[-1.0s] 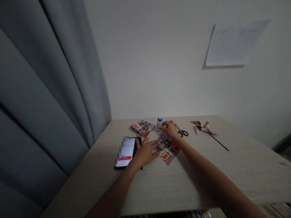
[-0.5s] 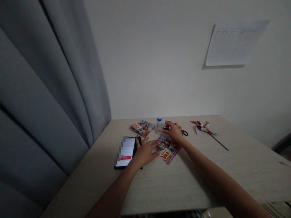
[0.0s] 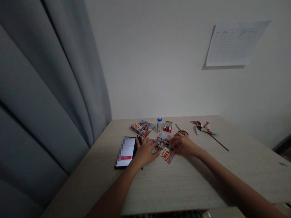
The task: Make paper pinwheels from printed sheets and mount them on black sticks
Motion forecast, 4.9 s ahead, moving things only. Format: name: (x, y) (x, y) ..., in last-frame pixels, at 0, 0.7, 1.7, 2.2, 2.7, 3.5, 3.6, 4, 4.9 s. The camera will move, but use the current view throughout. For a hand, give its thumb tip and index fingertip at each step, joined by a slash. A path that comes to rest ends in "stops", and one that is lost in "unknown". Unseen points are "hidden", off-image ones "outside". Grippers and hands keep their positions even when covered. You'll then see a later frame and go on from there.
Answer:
left hand: (160, 153)/(159, 144) (160, 153)/(159, 144) (159, 151)/(163, 147) (166, 156)/(166, 151) (164, 148)/(164, 148) (163, 152)/(164, 143) stops
right hand: (173, 153)/(170, 149) (172, 157)/(170, 152) (170, 156)/(169, 154) (170, 151)/(168, 152) (168, 150)/(169, 150) (169, 145)/(168, 145) (169, 145)/(167, 145) (168, 145)/(167, 144) (168, 148)/(167, 146)

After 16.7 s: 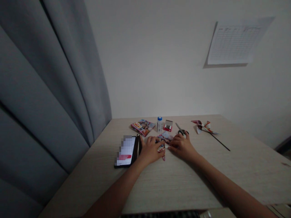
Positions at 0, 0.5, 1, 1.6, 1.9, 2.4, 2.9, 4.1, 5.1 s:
glue bottle with blue top: (160, 124) (160, 124) (160, 124) (160, 124) (160, 124) (160, 124) (160, 124) (160, 124) (175, 127)
colorful printed paper square: (164, 142) (164, 142) (164, 142) (163, 142) (164, 143) (167, 147) stops
left hand: (165, 151)/(166, 143) (164, 151)/(165, 143) (164, 151)/(166, 143) (164, 152)/(163, 141) (163, 152)/(163, 141) (161, 155)/(165, 140) (155, 145)/(157, 136) (155, 144)/(155, 138) (164, 152)/(162, 145)
right hand: (169, 147)/(169, 147) (169, 147)/(169, 147) (169, 148)/(169, 146) (169, 148)/(168, 145) (169, 146)/(168, 145) (175, 144)/(169, 143) (174, 145)/(172, 145) (163, 132)/(158, 127) (174, 130)/(173, 123)

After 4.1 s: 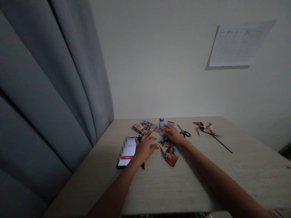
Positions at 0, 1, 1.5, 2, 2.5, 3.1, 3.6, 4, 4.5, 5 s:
glue bottle with blue top: (161, 125) (176, 128) (173, 132) (169, 136) (171, 134) (173, 130) (177, 127) (176, 128) (176, 127) (172, 126)
left hand: (156, 145)/(157, 140) (165, 154)/(163, 146) (165, 154)/(163, 147) (164, 155)/(163, 148) (165, 155)/(163, 148) (165, 155)/(163, 148) (165, 155)/(164, 148) (165, 155)/(163, 149) (164, 155)/(163, 148) (162, 154)/(163, 147)
right hand: (164, 133)/(159, 129) (176, 132)/(174, 124) (171, 137)/(174, 138) (169, 141)/(169, 140) (170, 138)/(170, 137) (172, 136)/(171, 129) (176, 132)/(175, 124) (178, 131)/(176, 124) (176, 131)/(182, 129) (172, 131)/(178, 128)

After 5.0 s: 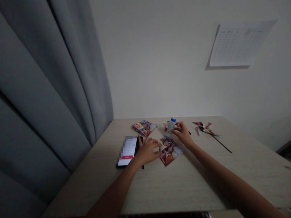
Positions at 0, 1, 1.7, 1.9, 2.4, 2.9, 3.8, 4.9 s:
glue bottle with blue top: (171, 126) (162, 125) stops
right hand: (172, 131)/(178, 128) (163, 129)/(166, 125) (171, 143)/(169, 141) (172, 154)/(170, 152) (170, 160)/(170, 156) (170, 159)/(168, 156) (172, 154)/(171, 154) (171, 150)/(168, 150)

